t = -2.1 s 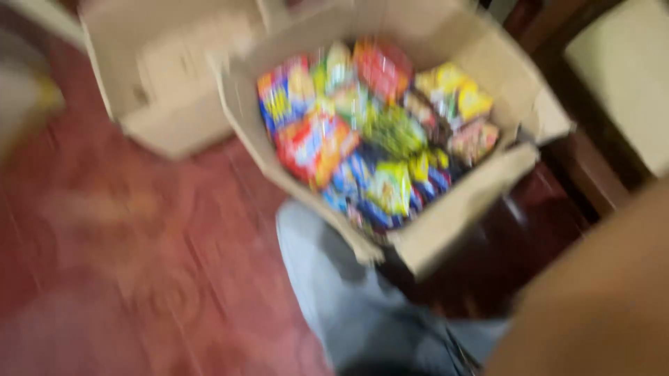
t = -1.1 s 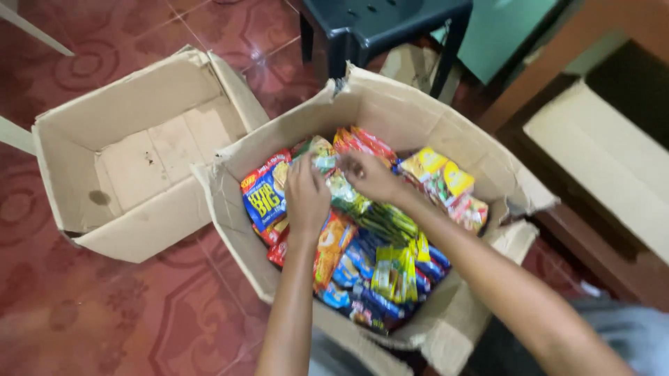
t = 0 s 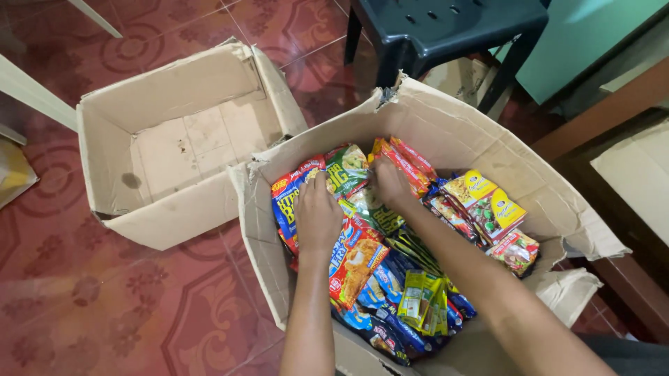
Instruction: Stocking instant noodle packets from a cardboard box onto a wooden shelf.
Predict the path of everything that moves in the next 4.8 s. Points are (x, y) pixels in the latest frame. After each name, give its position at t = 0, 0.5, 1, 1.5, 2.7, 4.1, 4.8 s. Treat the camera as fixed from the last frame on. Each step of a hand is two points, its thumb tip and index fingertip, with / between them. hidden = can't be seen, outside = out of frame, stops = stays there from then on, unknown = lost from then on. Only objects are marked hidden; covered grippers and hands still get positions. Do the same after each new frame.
green Xtra Big noodle packet: (347, 169) (347, 169) (363, 157) (423, 206) outside outside outside
left hand: (327, 190)/(323, 174) (329, 193)/(326, 175) (331, 186)/(326, 181) (380, 192)/(371, 192) (593, 199)/(586, 200) outside outside
right hand: (372, 177)/(373, 170) (347, 178)/(365, 144) (368, 160)/(388, 140) (444, 185)/(423, 190) outside/(639, 206) outside outside

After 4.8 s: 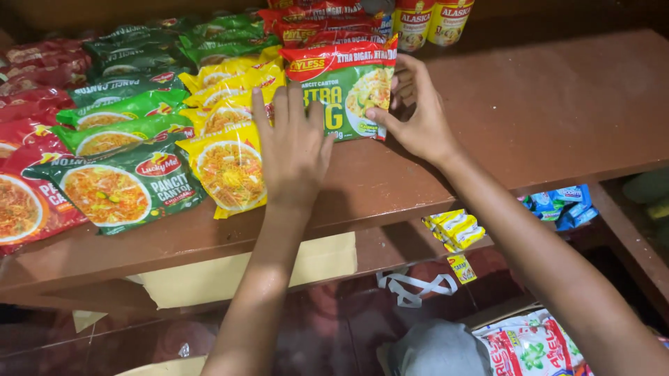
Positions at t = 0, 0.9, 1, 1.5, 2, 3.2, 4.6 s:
green Xtra Big noodle packet: (343, 92) (356, 73) stops
green Xtra Big noodle packet: outside outside outside outside outside outside (295, 201)
left hand: (331, 139)/(309, 111) (147, 320)/(105, 308) outside outside outside outside (290, 250)/(230, 208)
right hand: (368, 112)/(393, 57) (303, 210)/(322, 188) (226, 255)/(240, 238) outside outside outside (355, 156)/(348, 133)

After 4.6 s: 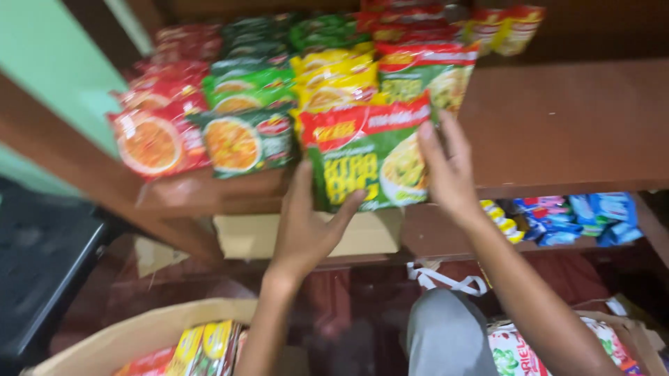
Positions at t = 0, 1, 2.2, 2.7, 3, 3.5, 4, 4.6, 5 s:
green Xtra Big noodle packet: (371, 157) (420, 104) (426, 103) stops
left hand: (362, 196)/(319, 157) (401, 154)/(390, 123) (344, 197)/(322, 168) (183, 347)/(135, 343) outside outside outside outside outside
right hand: (421, 129)/(414, 112) (437, 138)/(470, 74) (388, 176)/(394, 155) (204, 312)/(185, 293) outside outside outside outside (177, 358)/(171, 356)

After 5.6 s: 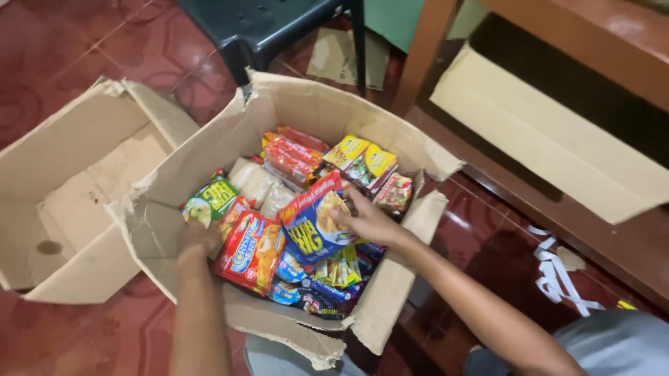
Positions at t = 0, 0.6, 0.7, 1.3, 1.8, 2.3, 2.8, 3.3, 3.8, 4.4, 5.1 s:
green Xtra Big noodle packet: (210, 202) (216, 199) (218, 195) (226, 183) (288, 193) (352, 215) (377, 213) (525, 179) outside outside outside
blue Xtra Big noodle packet: (317, 219) (316, 245) stops
left hand: (214, 221)/(194, 218) (218, 221)/(207, 221) (219, 217)/(208, 222) (217, 195)/(213, 197) (262, 173)/(255, 165) (317, 198)/(314, 191) (351, 213)/(360, 208) (528, 168)/(523, 153) outside outside outside
right hand: (333, 208)/(336, 199) (344, 205)/(347, 190) (345, 203)/(347, 189) (353, 191)/(354, 179) (363, 193)/(354, 177) (383, 191)/(372, 184) (428, 193)/(417, 179) (664, 168)/(627, 160) outside outside outside

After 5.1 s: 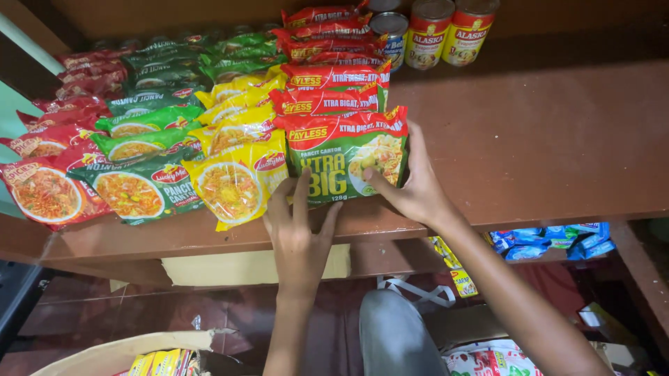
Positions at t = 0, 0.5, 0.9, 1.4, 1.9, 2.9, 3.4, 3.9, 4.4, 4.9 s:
blue Xtra Big noodle packet: outside outside outside outside outside outside outside (302, 291) (501, 112) (437, 59)
left hand: (338, 206)/(304, 172) (315, 224)/(275, 198) (161, 369)/(98, 370) outside outside outside outside (253, 317)/(260, 294) (465, 161)/(451, 110) (463, 121)/(436, 91)
right hand: (365, 169)/(389, 119) (411, 163)/(439, 135) (210, 304)/(214, 287) outside outside outside outside (348, 235)/(332, 237) (564, 80)/(526, 77) (474, 40)/(457, 43)

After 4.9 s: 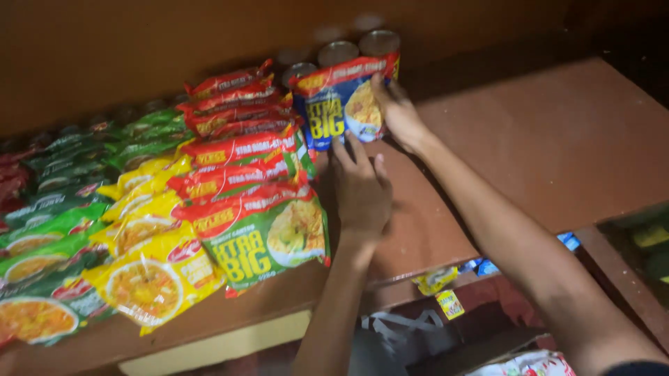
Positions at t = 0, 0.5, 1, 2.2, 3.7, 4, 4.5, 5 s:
blue Xtra Big noodle packet: (343, 102) (332, 97) (331, 95) hidden hidden hidden hidden hidden
left hand: (379, 158)/(347, 134) (369, 141)/(340, 121) (375, 143)/(341, 123) outside outside outside outside outside
right hand: (379, 76)/(368, 79) (358, 111)/(375, 72) (368, 102)/(368, 92) outside outside outside outside outside

